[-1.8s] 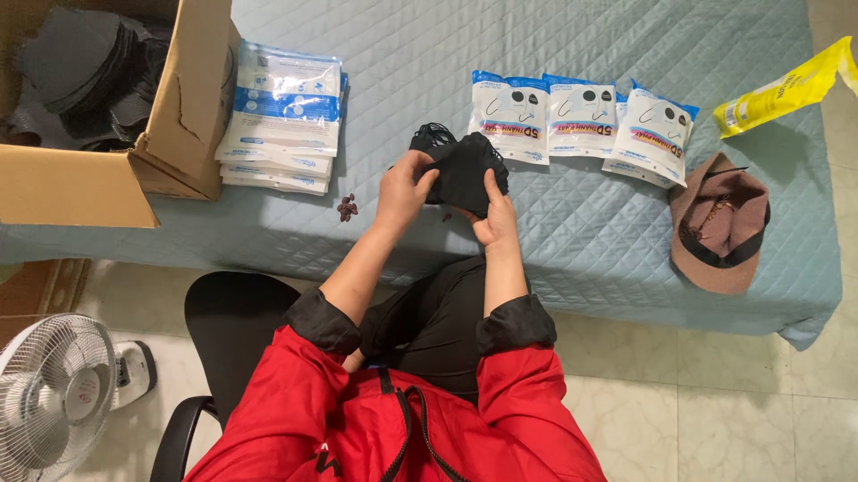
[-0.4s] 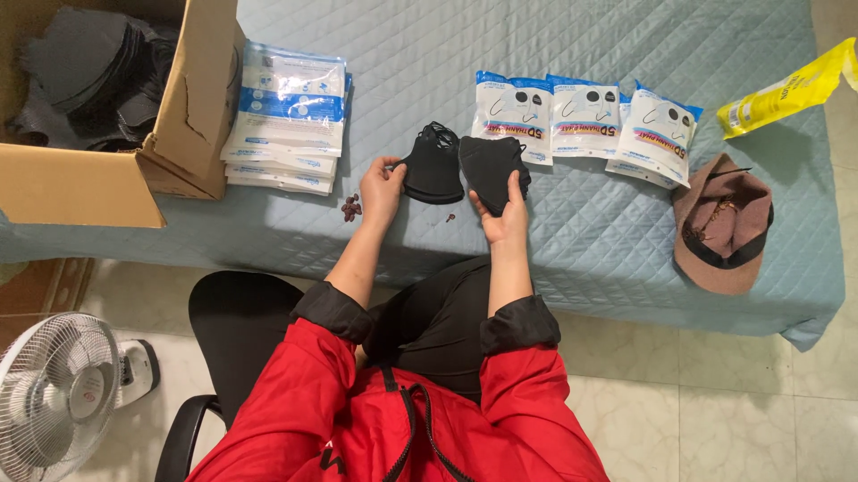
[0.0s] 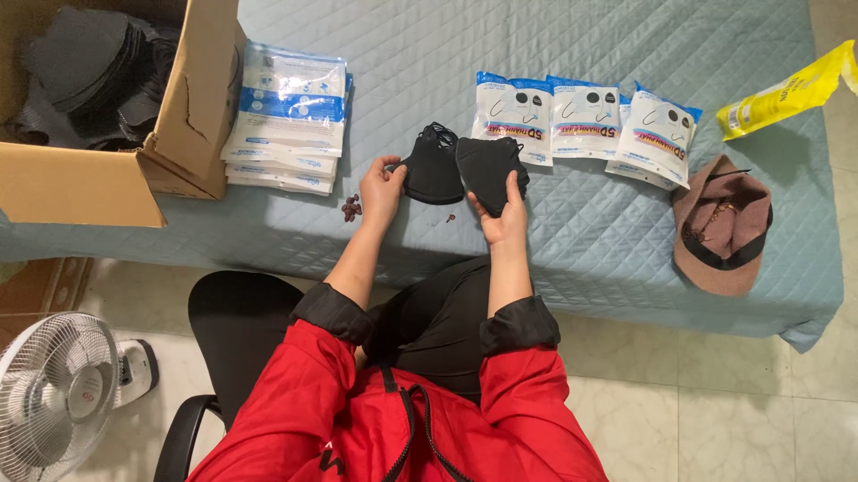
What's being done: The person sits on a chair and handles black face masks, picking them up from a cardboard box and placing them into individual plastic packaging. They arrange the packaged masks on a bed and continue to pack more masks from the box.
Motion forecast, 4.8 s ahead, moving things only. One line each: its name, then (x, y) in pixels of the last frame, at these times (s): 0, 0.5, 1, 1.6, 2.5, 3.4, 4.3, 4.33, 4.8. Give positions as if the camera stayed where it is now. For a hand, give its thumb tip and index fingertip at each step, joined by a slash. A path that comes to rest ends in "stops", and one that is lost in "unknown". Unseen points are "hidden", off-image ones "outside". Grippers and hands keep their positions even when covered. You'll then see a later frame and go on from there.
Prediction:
stack of black face masks: (489, 171) (483, 172) (471, 174) (469, 179) (496, 172) (490, 174) (487, 173) (487, 173) (477, 172)
black face mask: hidden hidden hidden (454, 171) (431, 166) stops
left hand: (403, 169)/(399, 162) (403, 169)/(396, 158) (412, 165)/(408, 152) (428, 170)/(426, 164) (400, 170)/(399, 159) (402, 172)/(402, 161) (402, 172)/(401, 161) (402, 172)/(401, 161) (397, 169)/(388, 155)
right hand: (514, 167)/(499, 177) (511, 166)/(493, 175) (493, 167)/(480, 174) (484, 170)/(474, 175) (518, 166)/(502, 175) (511, 165)/(497, 175) (509, 166)/(494, 175) (509, 166)/(494, 175) (511, 163)/(487, 172)

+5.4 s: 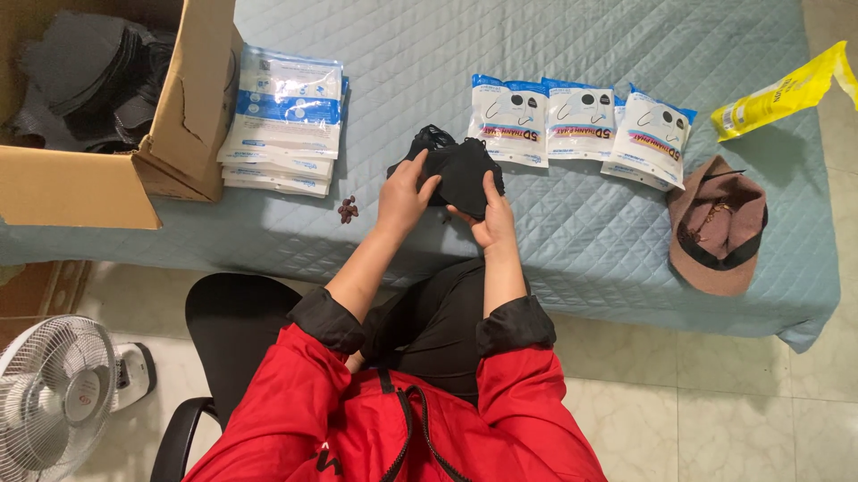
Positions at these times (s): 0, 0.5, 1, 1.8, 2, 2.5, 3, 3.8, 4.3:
stack of black face masks: (468, 175) (473, 178) (502, 175) (490, 174) (489, 174) (485, 174) (462, 176) (473, 181) (496, 175)
black face mask: hidden (455, 169) (431, 158) (429, 169) (429, 169) (429, 169) (424, 161) hidden hidden
black face mask: hidden hidden hidden hidden hidden hidden hidden (451, 169) (428, 164)
left hand: (436, 176)/(425, 151) (429, 171)/(427, 166) (405, 165)/(402, 158) (398, 175)/(395, 161) (399, 174)/(396, 161) (400, 176)/(394, 161) (419, 167)/(412, 152) (421, 168)/(422, 163) (398, 170)/(398, 160)
right hand: (487, 170)/(473, 174) (489, 170)/(477, 175) (524, 172)/(510, 179) (513, 168)/(499, 177) (512, 168)/(497, 177) (508, 166)/(493, 175) (490, 168)/(473, 176) (495, 168)/(484, 172) (518, 168)/(502, 178)

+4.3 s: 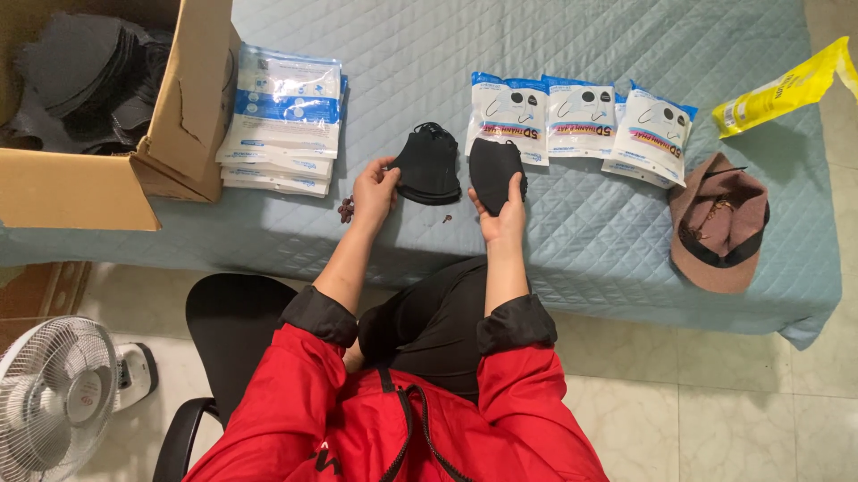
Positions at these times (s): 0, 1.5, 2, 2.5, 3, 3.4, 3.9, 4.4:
stack of black face masks: (496, 174) (465, 181) (462, 184) (470, 183) (484, 188) (470, 200) (463, 200) (473, 201)
left hand: (397, 169)/(397, 159) (396, 172)/(397, 158) (396, 173)/(397, 160) (395, 176)/(396, 161) (397, 175)/(395, 159) (399, 176)/(393, 157) (429, 197)/(427, 172) (423, 182)/(424, 177)
right hand: (518, 167)/(502, 176) (482, 170)/(472, 179) (483, 173)/(471, 181) (491, 174)/(477, 180) (518, 180)/(488, 184) (501, 192)/(478, 196) (483, 192)/(467, 199) (495, 185)/(481, 194)

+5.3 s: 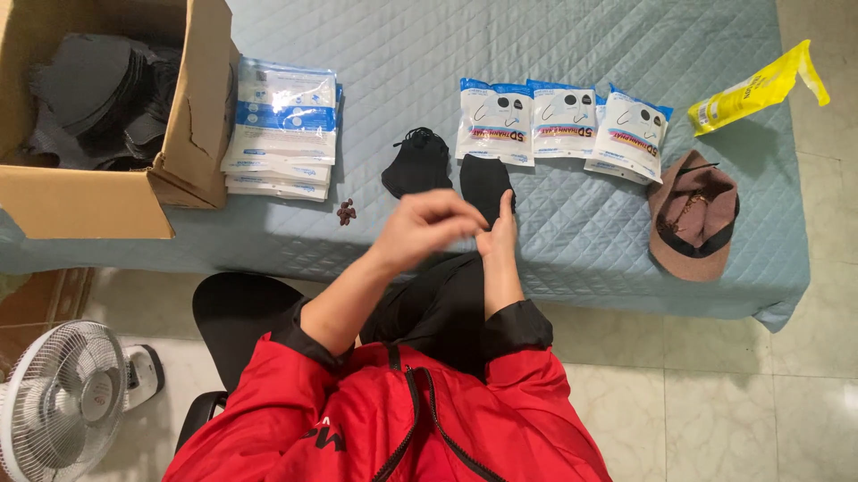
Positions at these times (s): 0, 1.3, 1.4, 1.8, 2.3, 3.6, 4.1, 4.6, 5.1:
stack of black face masks: (485, 185) (489, 184) (488, 185) (484, 183) (481, 185) (457, 194) (459, 193) (488, 185) (480, 185)
black face mask: hidden hidden hidden hidden hidden hidden hidden (437, 144) (417, 164)
left hand: (478, 225)/(484, 221) (479, 242)/(476, 239) (448, 201)/(447, 196) (437, 222)/(435, 218) (430, 222)/(428, 220) (426, 188)/(415, 166) (428, 192)/(425, 181) (404, 148)/(405, 139) (388, 169)/(388, 158)
right hand: (510, 186)/(495, 191) (512, 184)/(492, 193) (512, 182)/(493, 190) (510, 181)/(490, 190) (506, 180)/(485, 190) (478, 186)/(462, 190) (480, 186)/(466, 190) (512, 182)/(492, 187) (507, 180)/(489, 188)

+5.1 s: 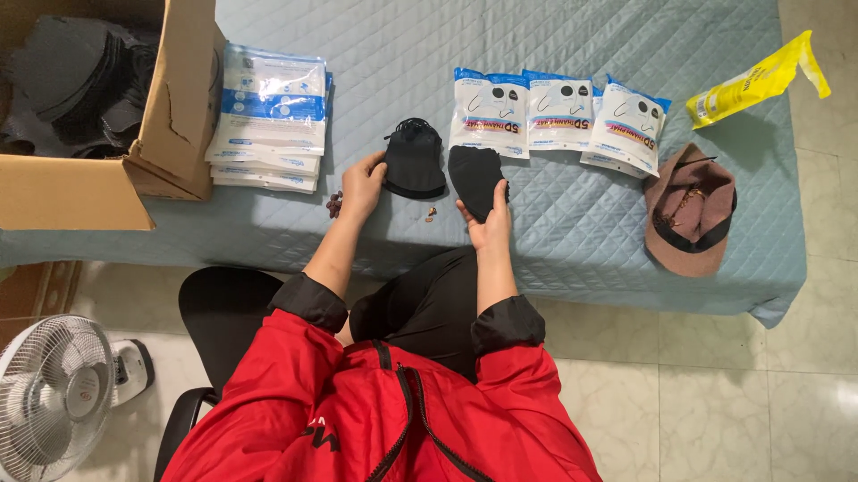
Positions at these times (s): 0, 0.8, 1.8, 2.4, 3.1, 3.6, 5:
stack of black face masks: (476, 179) (456, 182) (466, 193) (475, 176) (451, 183) stops
black face mask: hidden hidden (446, 162) (411, 155) (411, 144) hidden hidden
black face mask: hidden hidden hidden hidden hidden (432, 173) (411, 143)
left hand: (383, 163)/(383, 151) (401, 164)/(399, 150) (414, 159)/(415, 154) (377, 164)/(376, 152) (407, 162)/(403, 149) (411, 174)/(412, 169) (403, 160)/(398, 144)
right hand: (504, 174)/(485, 182) (487, 174)/(466, 178) (484, 173)/(468, 179) (501, 175)/(485, 181) (473, 174)/(461, 179) stops

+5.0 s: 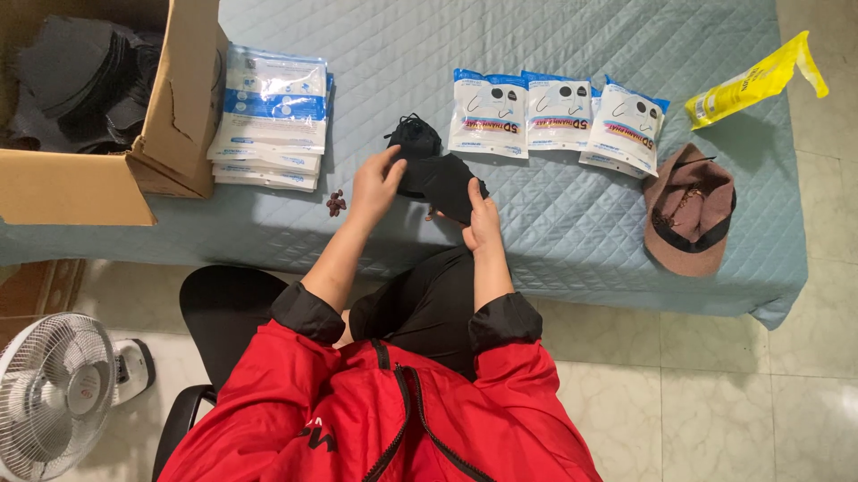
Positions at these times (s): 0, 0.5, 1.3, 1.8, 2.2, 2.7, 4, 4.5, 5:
stack of black face masks: (452, 187) (451, 187) (476, 181) (472, 181) (470, 181) (469, 184) (469, 185) (463, 184) (453, 189)
black face mask: hidden hidden (417, 150) (401, 158) stops
left hand: (404, 161)/(399, 145) (422, 176)/(422, 161) (383, 153)/(385, 150) (359, 160)/(361, 158) (343, 205)/(338, 193) (338, 202)/(336, 200) outside (458, 239)/(466, 233) (430, 195)/(413, 156)
right hand: (469, 176)/(459, 182) (477, 189)/(469, 195) (497, 178)/(486, 186) (493, 177)/(479, 184) (490, 177)/(478, 185) (489, 179)/(477, 187) (488, 182)/(472, 185) (486, 179)/(470, 189) (474, 178)/(462, 182)

